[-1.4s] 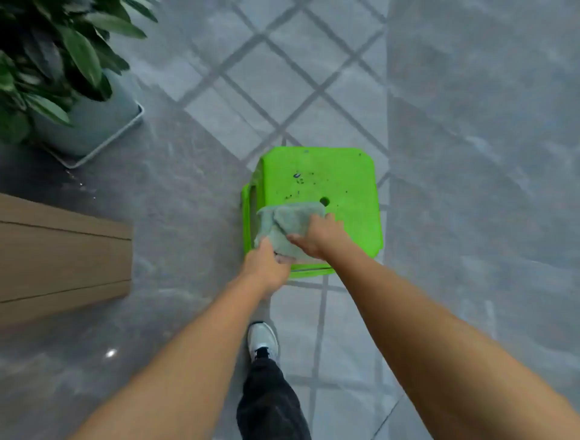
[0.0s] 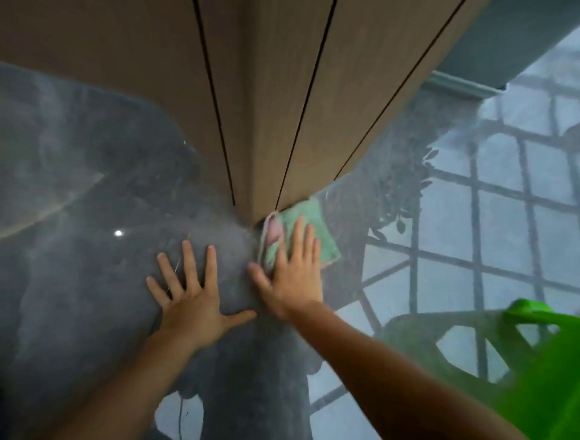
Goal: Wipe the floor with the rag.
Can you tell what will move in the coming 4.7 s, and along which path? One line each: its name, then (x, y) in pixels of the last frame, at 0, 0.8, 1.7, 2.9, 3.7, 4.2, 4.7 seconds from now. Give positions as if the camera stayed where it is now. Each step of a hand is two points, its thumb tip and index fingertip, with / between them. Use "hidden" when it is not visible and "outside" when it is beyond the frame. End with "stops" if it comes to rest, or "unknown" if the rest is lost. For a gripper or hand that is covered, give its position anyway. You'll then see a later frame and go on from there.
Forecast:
light green rag: (299, 236) (279, 246) (135, 135) (231, 273) (205, 279) (399, 205) (385, 178)
left hand: (257, 307)/(205, 243) (197, 312)/(130, 260) (183, 328)/(126, 265) (185, 332)/(118, 262) (193, 330)/(126, 264) (300, 316)/(234, 268) (308, 319)/(237, 265)
right hand: (251, 262)/(280, 226) (264, 293)/(267, 241) (116, 168)/(124, 135) (219, 329)/(226, 281) (189, 342)/(197, 292) (365, 218)/(391, 206) (366, 197)/(378, 178)

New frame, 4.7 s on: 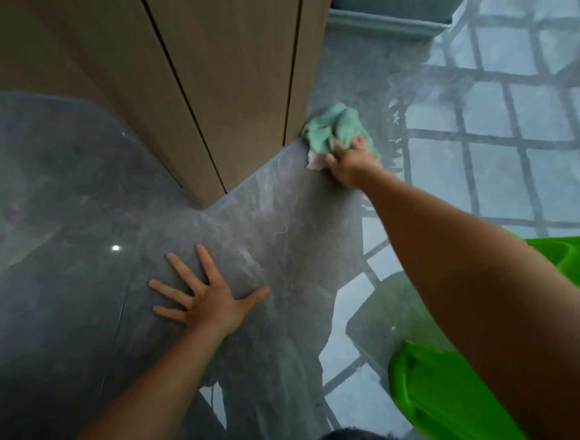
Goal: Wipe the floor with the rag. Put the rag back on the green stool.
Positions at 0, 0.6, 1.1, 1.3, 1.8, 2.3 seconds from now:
light green rag: (337, 134) (199, 264) (349, 299) outside hidden hidden
left hand: (272, 285)/(196, 245) (199, 275)/(194, 272) (379, 282)/(395, 299) outside unknown
right hand: (321, 157)/(332, 136) (216, 287)/(203, 286) (370, 302)/(382, 285) outside unknown

